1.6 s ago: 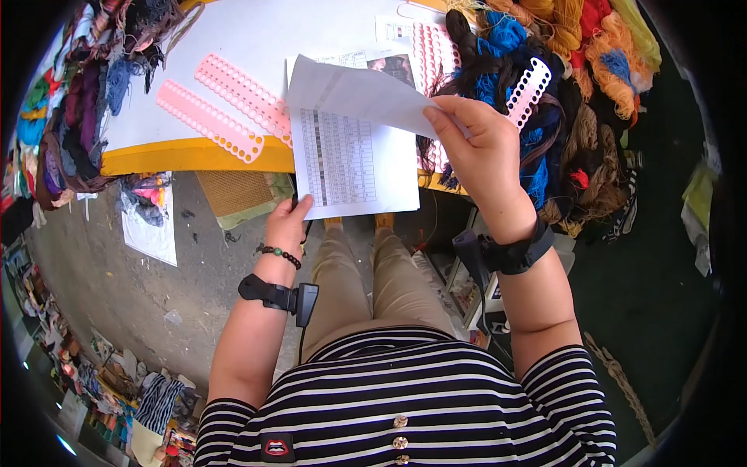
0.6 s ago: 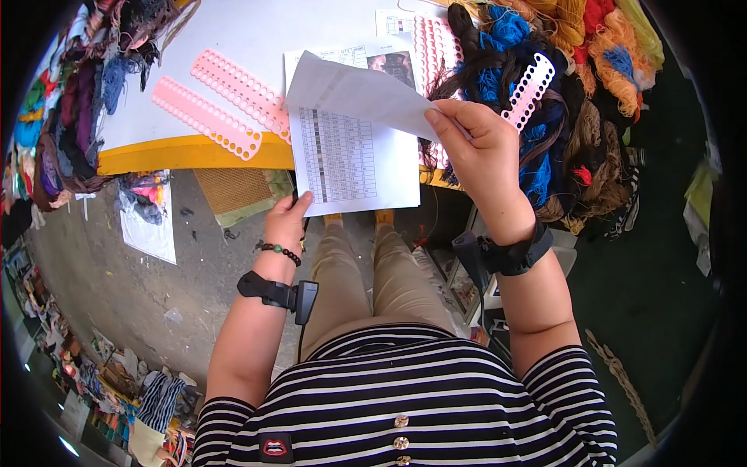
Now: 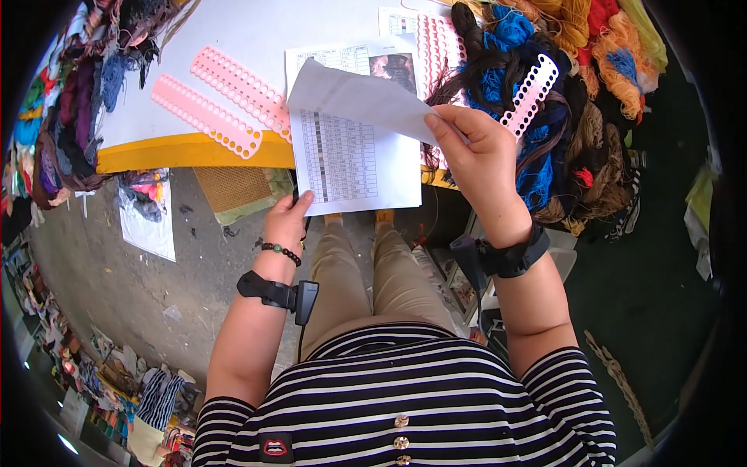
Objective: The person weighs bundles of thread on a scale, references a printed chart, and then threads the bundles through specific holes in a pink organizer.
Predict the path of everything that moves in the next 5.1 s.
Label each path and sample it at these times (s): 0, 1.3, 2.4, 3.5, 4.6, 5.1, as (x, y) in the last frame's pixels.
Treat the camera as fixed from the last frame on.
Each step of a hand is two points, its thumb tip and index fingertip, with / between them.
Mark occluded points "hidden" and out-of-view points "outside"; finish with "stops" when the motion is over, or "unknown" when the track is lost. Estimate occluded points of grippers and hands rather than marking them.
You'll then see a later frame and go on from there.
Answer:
stapled printed paper chart: (355, 133) (366, 142) (376, 144) (386, 141) hidden hidden
right hand: (434, 122)/(436, 115) (416, 220)/(416, 150) (442, 197)/(436, 146) (426, 220)/(421, 193) unknown

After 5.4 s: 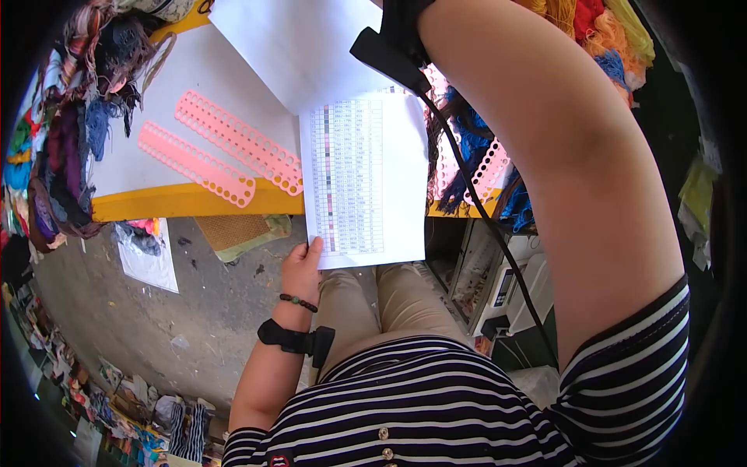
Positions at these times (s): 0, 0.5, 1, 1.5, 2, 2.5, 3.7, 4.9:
stapled printed paper chart: hidden (359, 135) (364, 141) (362, 143) (372, 149) stops
dark brown thread bundle: hidden hidden hidden hidden (282, 255) (316, 269) (323, 312) outside

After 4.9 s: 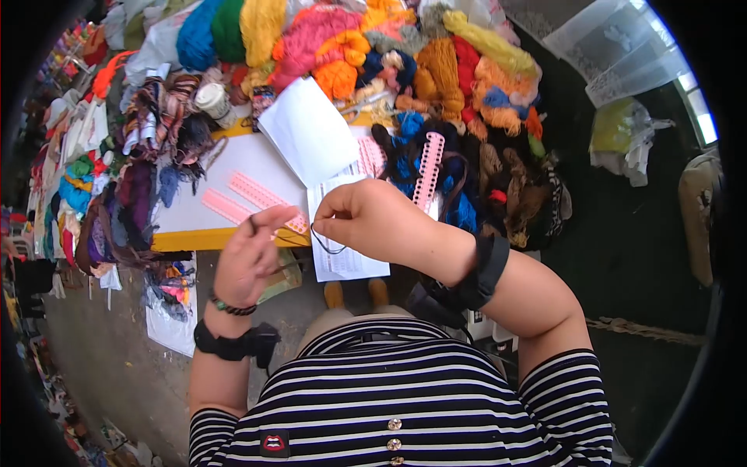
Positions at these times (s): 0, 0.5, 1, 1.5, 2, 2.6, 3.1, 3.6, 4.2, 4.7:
dark brown thread bundle: (286, 230) (256, 263) (220, 239) (264, 235) (223, 267) (264, 264) (185, 303) (223, 316) (251, 303) (268, 282)
dark brown thread strand: hidden hidden hidden hidden hidden hidden hidden (403, 260) (394, 265) (380, 247)
left hand: (261, 226)/(280, 212) (243, 243)/(256, 238) (194, 212)/(212, 209) (249, 236)/(268, 237) (226, 227)/(239, 225) (292, 203)/(301, 204) (117, 309)/(121, 303) (190, 324)/(195, 324) (219, 288)/(222, 289) (252, 237)/(259, 249)
right hand: (324, 228)/(328, 225) (437, 144)/(439, 148) (460, 186)/(464, 184) (338, 230)/(324, 188) (386, 28)/(351, 69) unknown

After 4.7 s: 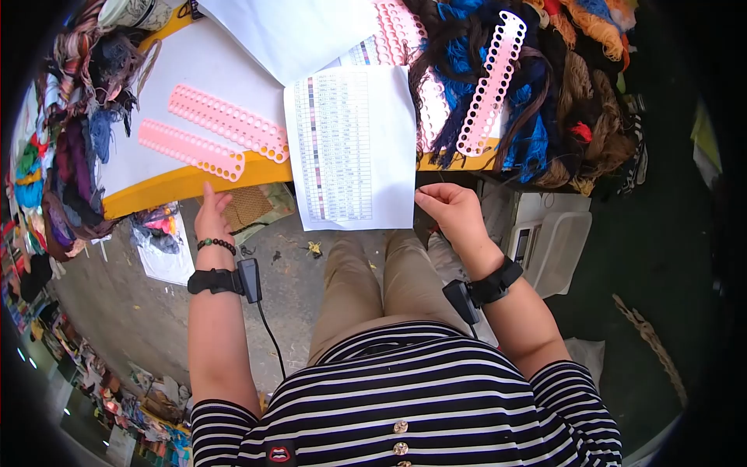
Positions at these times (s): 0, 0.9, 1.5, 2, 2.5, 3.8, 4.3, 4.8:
pink perforated thread organizer: (190, 148) (191, 149) (193, 153) (193, 154) (195, 154) (192, 196) (234, 184) (247, 199)
dark brown thread bundle: (243, 243) hidden hidden hidden hidden (280, 323) (205, 262) (201, 262)
left hand: (206, 183)/(223, 191) (222, 169)/(231, 182) (220, 178)/(229, 183) (224, 180)/(229, 188) (224, 185)/(229, 190) (242, 280)/(253, 284) (220, 244)/(238, 232) (220, 239)/(237, 227)
right hand: (419, 196)/(419, 196) (410, 201)/(411, 199) (413, 201)/(412, 200) (413, 200)/(413, 199) (409, 203)/(409, 201) (207, 229)/(218, 232) (258, 213)/(264, 213) (283, 232)/(286, 229)

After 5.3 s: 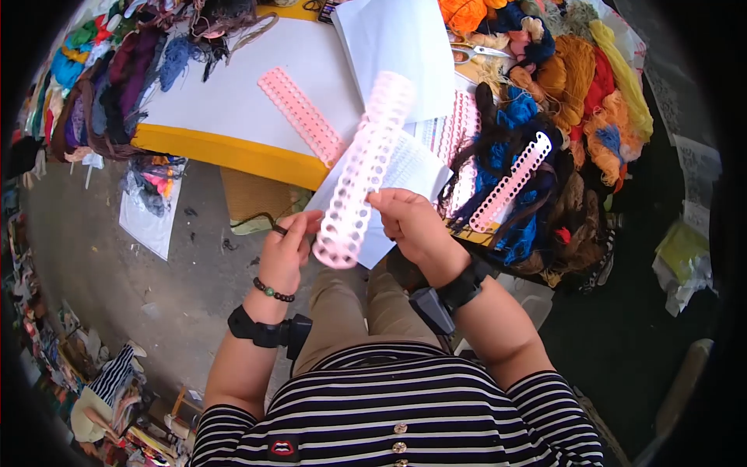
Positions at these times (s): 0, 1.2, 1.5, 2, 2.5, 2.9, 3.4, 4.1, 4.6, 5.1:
pink perforated thread organizer: (364, 170) (388, 174) (373, 233) (366, 184) (367, 188) (371, 190) (365, 188) (368, 189) (397, 178) (413, 193)
dark brown thread bundle: (275, 226) (285, 210) (283, 201) (325, 148) (331, 144) (331, 138) (310, 137) (341, 145) (310, 136) (231, 195)
dark brown thread strand: hidden (415, 218) (404, 221) (406, 156) (362, 148) (363, 147) (350, 150) (367, 158) (359, 147) (309, 163)
left hand: (302, 217)/(318, 215) (319, 199)/(323, 186) (323, 201)/(328, 191) (352, 149)/(349, 148) (357, 145)/(359, 141) (360, 143)/(358, 126) (343, 141)/(338, 125) (369, 158)/(374, 137) (344, 135)/(340, 115) (188, 163)/(195, 152)
right hand: (376, 195)/(372, 204) (414, 201)/(418, 193) (405, 233)/(410, 225) (410, 156)/(409, 158) (370, 140)/(366, 152) (371, 140)/(370, 155) (371, 146)/(371, 146) (385, 140)/(383, 139) (405, 155)/(407, 161) (423, 164)/(429, 170)

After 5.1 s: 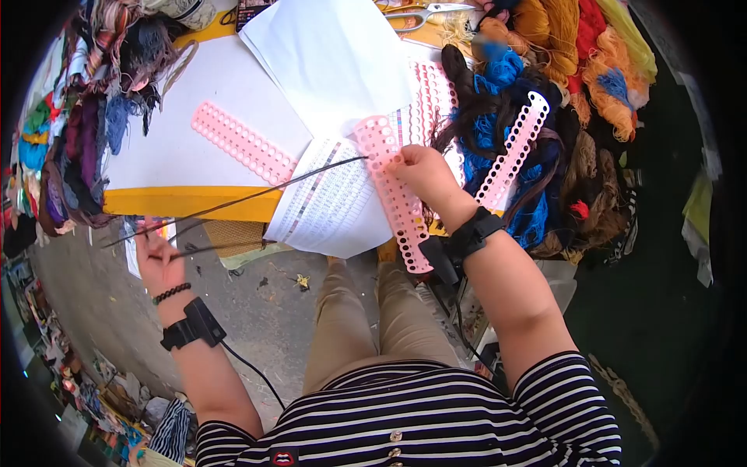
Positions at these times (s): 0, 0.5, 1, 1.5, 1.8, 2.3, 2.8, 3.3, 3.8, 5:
stapled printed paper chart: (333, 146) (346, 162) (373, 156) (348, 123) (352, 120) (373, 143) (380, 164) stops
pink perforated thread organizer: (394, 194) (462, 151) (453, 146) stops
dark brown thread bundle: (193, 251) (247, 227) (291, 227) (276, 196) (258, 237) (287, 248) (291, 254) (279, 304) (207, 349) (279, 349)
dark brown thread strand: (268, 190) (323, 143) (288, 183) stops
left hand: (141, 233)/(145, 219) (283, 229)/(264, 220) (326, 225)/(325, 220) (306, 189)/(308, 183) (288, 230)/(286, 220) (315, 243)/(306, 232) (315, 245)/(312, 236) (289, 318)/(293, 299) (187, 363)/(186, 349) (268, 364)/(282, 357)
right hand: (391, 166)/(400, 170) (454, 114)/(453, 111) (439, 221)/(445, 207) (380, 194)/(381, 157) (384, 191)/(384, 153) (411, 216)/(412, 183) (420, 282)/(409, 250) outside outside (385, 370)/(379, 356)

